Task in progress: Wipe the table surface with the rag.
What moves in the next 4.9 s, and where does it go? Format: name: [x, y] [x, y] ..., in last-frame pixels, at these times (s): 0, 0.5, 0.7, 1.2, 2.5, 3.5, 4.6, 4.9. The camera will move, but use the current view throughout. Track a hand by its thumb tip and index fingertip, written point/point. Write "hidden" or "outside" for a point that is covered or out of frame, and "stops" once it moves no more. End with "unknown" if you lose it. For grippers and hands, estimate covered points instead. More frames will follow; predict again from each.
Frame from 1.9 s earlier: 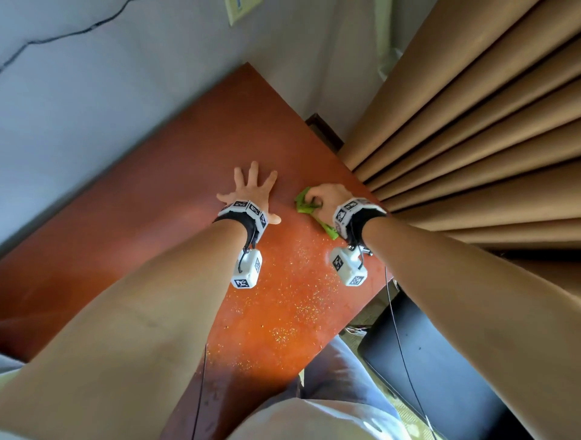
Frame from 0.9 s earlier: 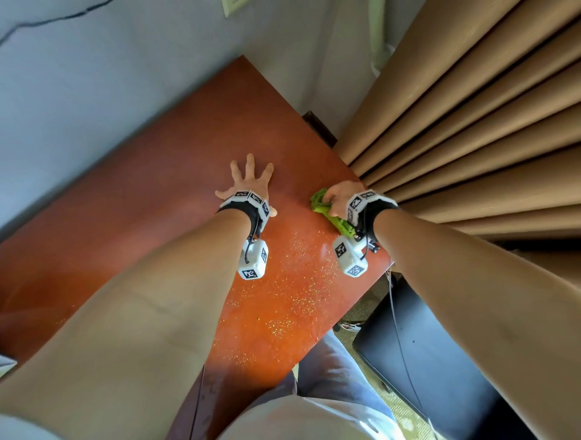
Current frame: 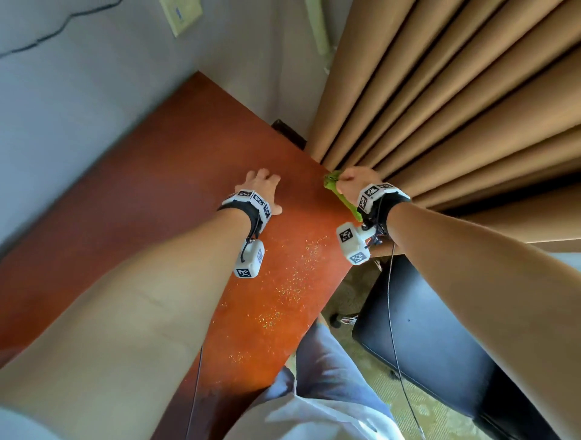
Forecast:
green rag: [338, 191] [326, 218] [298, 245] [359, 219] [277, 188] [250, 226] [221, 265] [211, 210]
left hand: [276, 210]/[275, 179] [284, 226]/[281, 181] [278, 228]/[280, 183] [284, 226]/[280, 181] [218, 229]/[201, 192] [200, 231]/[189, 194] [172, 234]/[161, 209] [132, 238]/[141, 237]
right hand: [336, 182]/[336, 183] [327, 217]/[322, 209] [302, 240]/[293, 233] [363, 222]/[358, 214] [277, 192]/[277, 188] [245, 217]/[242, 221] [219, 257]/[219, 261] [203, 201]/[203, 201]

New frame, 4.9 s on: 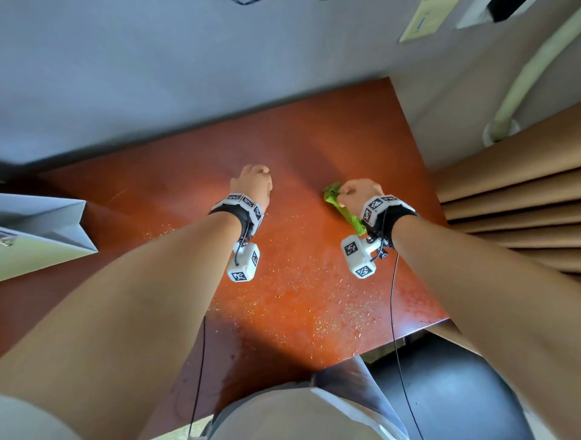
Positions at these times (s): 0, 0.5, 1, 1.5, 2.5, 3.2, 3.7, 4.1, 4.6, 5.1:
green rag: [340, 205] [306, 198] [286, 239] [290, 184] [261, 229] [162, 239] [152, 191] [117, 185] [116, 250] [109, 207]
left hand: [262, 187]/[266, 190] [268, 200]/[258, 166] [263, 208]/[258, 167] [256, 210]/[258, 169] [221, 222]/[217, 206] [94, 293]/[94, 294] [89, 285]/[39, 279] [90, 282]/[47, 273] stops
right hand: [341, 194]/[337, 193] [316, 194]/[304, 197] [284, 232]/[289, 235] [296, 188]/[287, 184] [255, 221]/[261, 222] [154, 242]/[166, 239] [156, 197]/[145, 186] [118, 194]/[113, 181] [120, 243]/[111, 246] [120, 204]/[107, 204]

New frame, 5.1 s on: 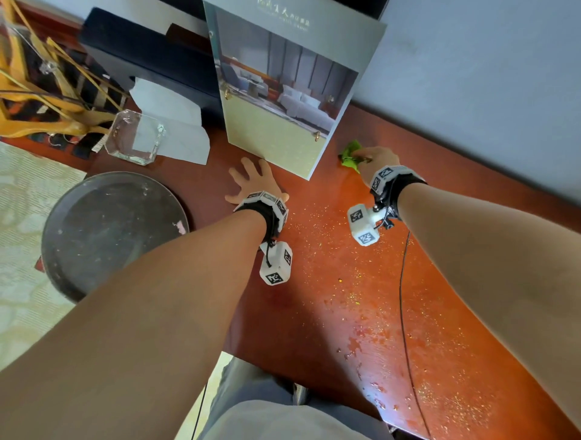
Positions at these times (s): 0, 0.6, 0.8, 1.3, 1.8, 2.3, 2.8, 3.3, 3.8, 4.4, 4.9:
green rag: [351, 157] [316, 212] [314, 220] [313, 201] [292, 235] [289, 194] [267, 244] [271, 227] [249, 224] [242, 297] [290, 246]
left hand: [284, 198]/[261, 161] [286, 198]/[262, 161] [285, 198]/[261, 161] [285, 197]/[262, 161] [262, 202]/[258, 175] [250, 237]/[247, 188] [248, 238]/[246, 190] [220, 266]/[216, 207] [215, 285]/[207, 213] [210, 265]/[207, 219] [244, 277]/[237, 220]
right hand: [365, 163]/[350, 153] [335, 212]/[314, 210] [330, 213]/[316, 214] [324, 201]/[314, 190] [303, 231]/[292, 226] [299, 197]/[292, 190] [277, 241]/[262, 237] [263, 222]/[266, 215] [260, 232]/[255, 220] [256, 286]/[242, 296] [290, 244]/[280, 234]

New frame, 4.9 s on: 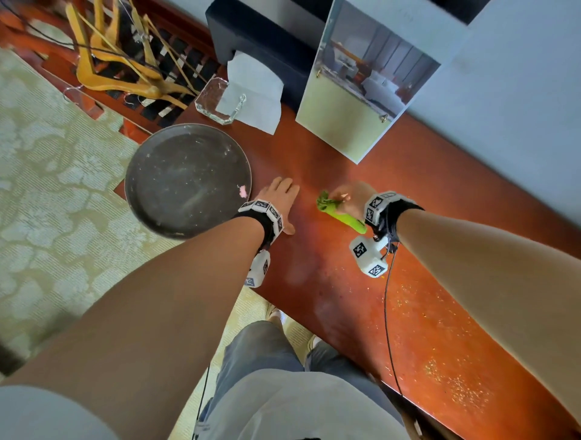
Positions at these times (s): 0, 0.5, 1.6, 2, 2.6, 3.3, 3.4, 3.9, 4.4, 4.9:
green rag: [336, 212] [354, 190] [318, 211] [300, 271] [333, 281] [338, 229] [337, 241] [353, 267] [431, 214] [434, 193]
left hand: [290, 232]/[292, 184] [291, 247]/[300, 189] [283, 273]/[283, 209] [285, 273]/[284, 209] [296, 267]/[297, 216] [316, 264]/[314, 206] [316, 263]/[314, 206] [320, 250]/[318, 207] [359, 228]/[372, 190] [360, 232]/[378, 186]
right hand: [337, 209]/[328, 202] [365, 195]/[353, 187] [315, 217]/[313, 209] [309, 269]/[297, 271] [334, 280]/[320, 278] [332, 233]/[337, 229] [332, 242]/[336, 237] [357, 263]/[345, 249] [436, 208]/[433, 197] [437, 200]/[434, 188]

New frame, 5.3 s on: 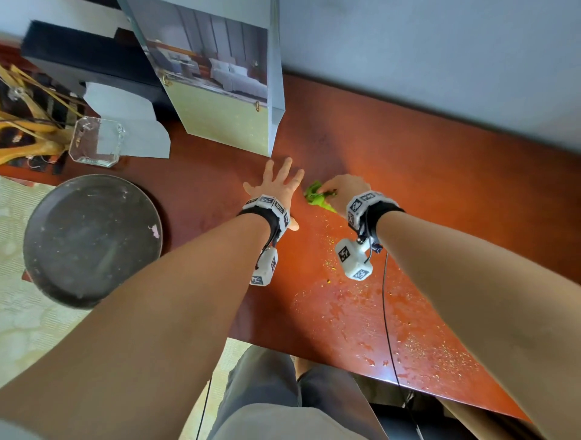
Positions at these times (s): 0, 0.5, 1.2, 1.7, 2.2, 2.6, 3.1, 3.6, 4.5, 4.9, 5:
green rag: [318, 197] [328, 219] [308, 251] [329, 261] [434, 215] [392, 195] [345, 264] [437, 211] [358, 284] [371, 259] [372, 250]
left hand: [295, 231]/[300, 173] [290, 241]/[298, 177] [291, 240]/[298, 178] [296, 230]/[300, 194] [334, 248]/[340, 187] [334, 247]/[339, 185] [332, 254]/[339, 193] [327, 264]/[341, 199] [328, 265]/[340, 199] [308, 254]/[308, 214] [292, 263]/[292, 220]
right hand: [329, 193]/[317, 188] [323, 213]/[316, 207] [319, 250]/[305, 248] [327, 256]/[317, 245] [436, 199]/[435, 194] [390, 191]/[389, 182] [356, 262]/[343, 259] [439, 196]/[437, 190] [358, 280]/[349, 271] [371, 249]/[363, 242] [374, 236]/[366, 232]

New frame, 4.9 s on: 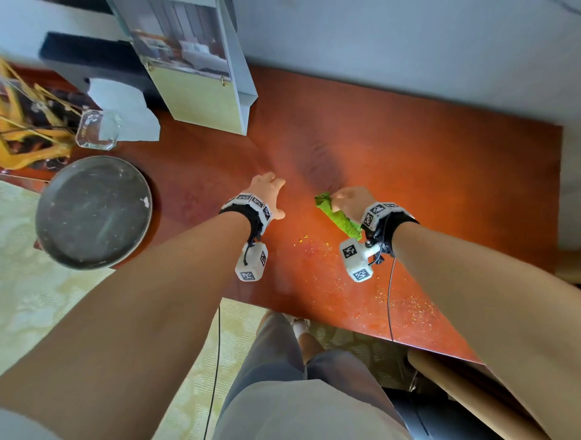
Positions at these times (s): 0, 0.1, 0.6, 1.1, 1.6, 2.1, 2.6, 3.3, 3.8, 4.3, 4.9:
green rag: [336, 215] [335, 207] [297, 224] [286, 247] [262, 231] [271, 267] [226, 290] [261, 302] [332, 266] [412, 236] [418, 217]
left hand: [279, 214]/[280, 181] [265, 223]/[265, 187] [256, 252]/[255, 203] [237, 258]/[240, 215] [228, 279]/[229, 225] [224, 284]/[225, 227] [213, 300]/[220, 232] [222, 280]/[223, 242] [277, 252]/[282, 218] [323, 234]/[332, 197] [335, 232]/[343, 191]
right hand: [334, 205]/[329, 201] [335, 192]/[330, 192] [308, 221]/[296, 219] [287, 245]/[283, 244] [277, 230]/[263, 230] [283, 259]/[271, 263] [237, 282]/[223, 286] [273, 289]/[266, 291] [348, 263]/[334, 252] [422, 245]/[410, 231] [427, 215]/[417, 209]

